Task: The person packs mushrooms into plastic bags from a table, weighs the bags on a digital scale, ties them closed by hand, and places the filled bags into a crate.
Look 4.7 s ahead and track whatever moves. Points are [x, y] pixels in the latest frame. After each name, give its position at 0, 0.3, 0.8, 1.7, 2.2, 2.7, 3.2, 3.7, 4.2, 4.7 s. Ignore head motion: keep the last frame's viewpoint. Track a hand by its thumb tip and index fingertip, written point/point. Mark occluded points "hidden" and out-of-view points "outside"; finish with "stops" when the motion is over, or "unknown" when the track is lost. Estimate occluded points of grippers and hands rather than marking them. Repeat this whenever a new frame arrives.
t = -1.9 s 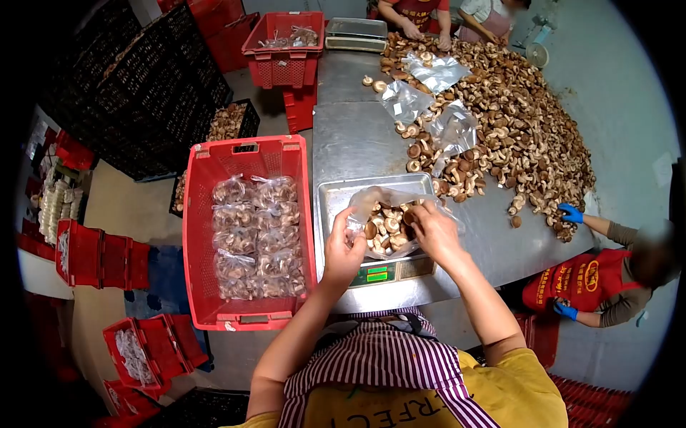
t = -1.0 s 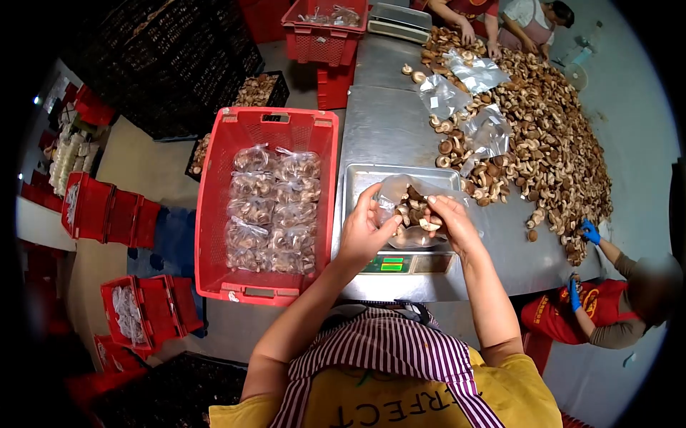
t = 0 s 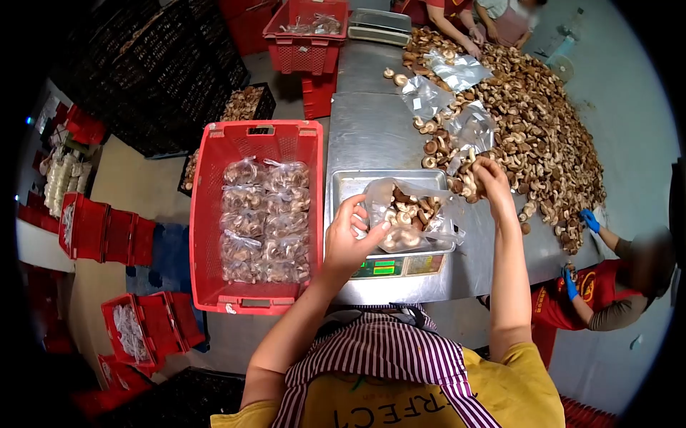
clear plastic bag of mushrooms: [409, 217] [413, 216] [412, 208] [391, 213] [383, 220] [396, 221] [398, 219] [394, 219] [385, 219] [381, 220]
brown-capped mushroom: hidden hidden hidden [393, 213] [387, 213] [435, 222] hidden hidden hidden hidden
brown-capped mushroom: hidden hidden hidden [459, 223] [459, 223] [459, 223] [459, 223] [462, 223] [442, 195] hidden
left hand: [383, 227]/[364, 198] [378, 210]/[377, 208] [376, 183]/[382, 185] [359, 232]/[365, 222] [360, 226]/[359, 202] [367, 229]/[361, 202] [371, 233]/[367, 209] [368, 237]/[366, 222] [363, 229]/[360, 222] [361, 233]/[357, 224]
right hand: [475, 167]/[474, 166] [466, 182]/[479, 158] [460, 216]/[465, 205] [403, 231]/[399, 221] [394, 219]/[388, 208] [442, 225]/[433, 223] [520, 174]/[513, 170] [458, 224]/[464, 217] [445, 207]/[449, 187] [410, 228]/[416, 201]

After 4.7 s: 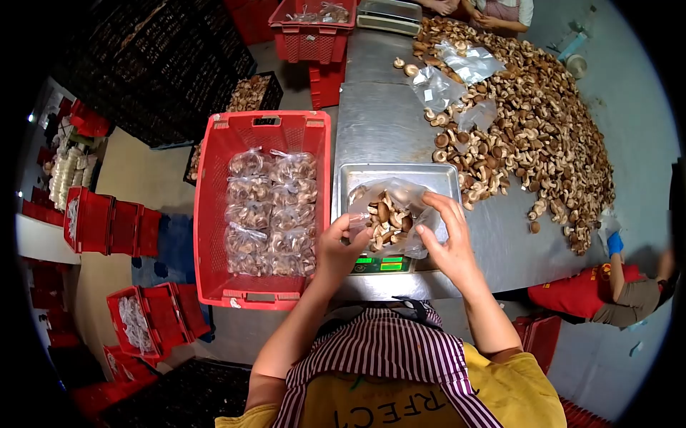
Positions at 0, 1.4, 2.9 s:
clear plastic bag of mushrooms: [390, 219] [417, 216] [410, 219]
left hand: [370, 232]/[365, 222] [424, 240]/[427, 242] [384, 232]/[386, 200]
right hand: [421, 228]/[428, 200] [425, 212]/[408, 202] [398, 241]/[403, 237]

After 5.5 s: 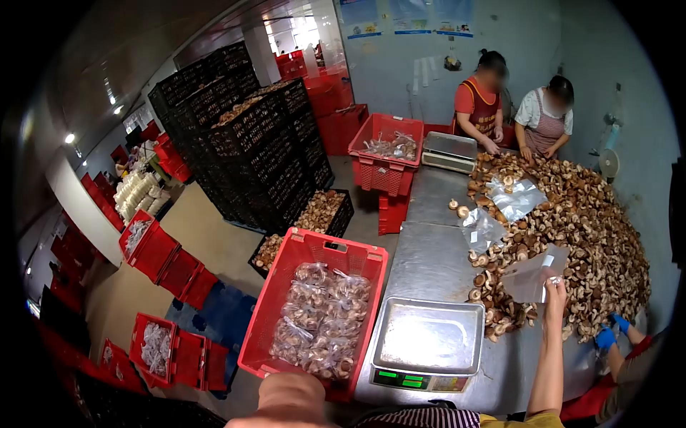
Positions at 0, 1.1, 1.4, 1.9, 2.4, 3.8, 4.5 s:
clear plastic bag with white label: hidden [509, 340] [482, 366] [476, 383] [486, 373] [522, 384] [545, 362]

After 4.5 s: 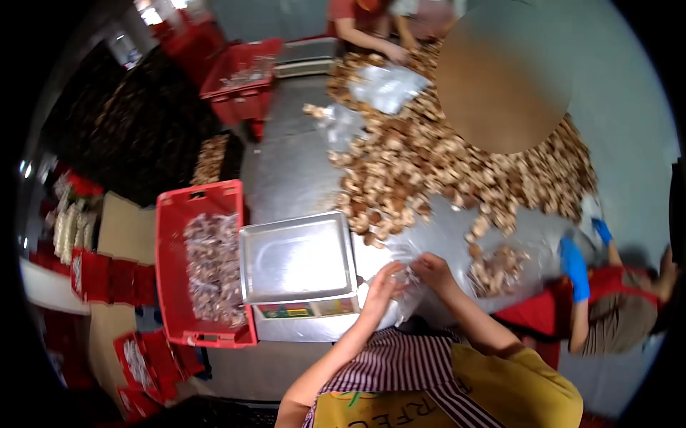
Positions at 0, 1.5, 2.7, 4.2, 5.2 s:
clear plastic bag with white label: [404, 289] [420, 287] [400, 293] [421, 288] [431, 273]
left hand: [395, 278]/[399, 264] [423, 308]/[427, 298] [402, 281]/[398, 282] [389, 284]/[393, 280] [388, 294]/[398, 300]
right hand: [413, 266]/[416, 269] [434, 265]/[430, 265] [413, 270]/[408, 270] [448, 240]/[449, 240] [474, 230]/[472, 227]

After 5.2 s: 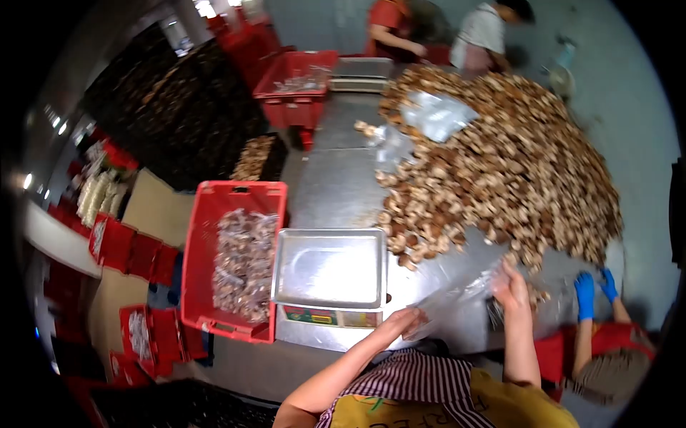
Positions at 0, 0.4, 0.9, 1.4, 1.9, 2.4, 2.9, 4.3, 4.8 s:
clear plastic bag with white label: [459, 299] [444, 300] [420, 290] [429, 251] [430, 240] [432, 235] [433, 238] [457, 280] [443, 291]
scoop of brown mushrooms: hidden hidden [433, 221] [433, 221] [433, 221] [446, 212] [438, 214] hidden hidden
left hand: [417, 313]/[425, 320] [390, 278]/[406, 277] [397, 269]/[396, 266] [406, 216]/[406, 219] [409, 203]/[407, 205] [416, 206]/[418, 208] [425, 204]/[427, 208] [425, 285]/[424, 288] [410, 295]/[412, 303]
right hand: [504, 263]/[502, 260] [484, 295]/[482, 295] [447, 267]/[440, 269] [463, 221]/[458, 223] [461, 207]/[459, 215] [451, 203]/[451, 207] [440, 205]/[440, 213] [475, 291]/[482, 274] [476, 275]/[480, 265]

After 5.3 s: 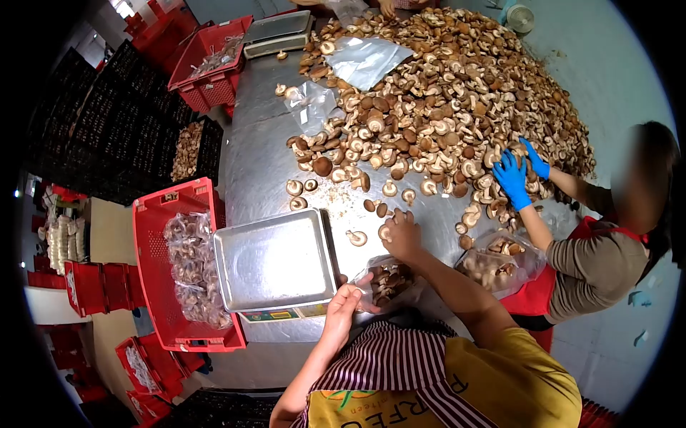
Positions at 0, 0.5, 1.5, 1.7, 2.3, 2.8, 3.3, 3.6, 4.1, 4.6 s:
clear plastic bag with white label: [387, 284] [387, 284] [386, 282] [390, 282] [391, 292] [401, 292] [378, 316] [266, 307] [255, 276] [251, 288]
handful of brown and white mushrooms: [389, 230] [381, 282] hidden hidden hidden hidden hidden hidden hidden hidden
left hand: [357, 291]/[361, 299] [355, 284]/[360, 289] [353, 285]/[357, 290] [357, 289]/[360, 295] [356, 290]/[360, 297] [362, 291]/[366, 297] [319, 329]/[326, 331] [201, 305]/[207, 304] [214, 289]/[216, 282] [201, 321]/[193, 309]
right hand: [384, 241]/[389, 222] [383, 265]/[379, 247] [405, 281]/[397, 265] [408, 274]/[402, 263] [412, 284]/[412, 283] [448, 296]/[455, 290] [431, 285]/[424, 293] [334, 289]/[324, 293] [308, 263]/[303, 263] [350, 243]/[342, 240]

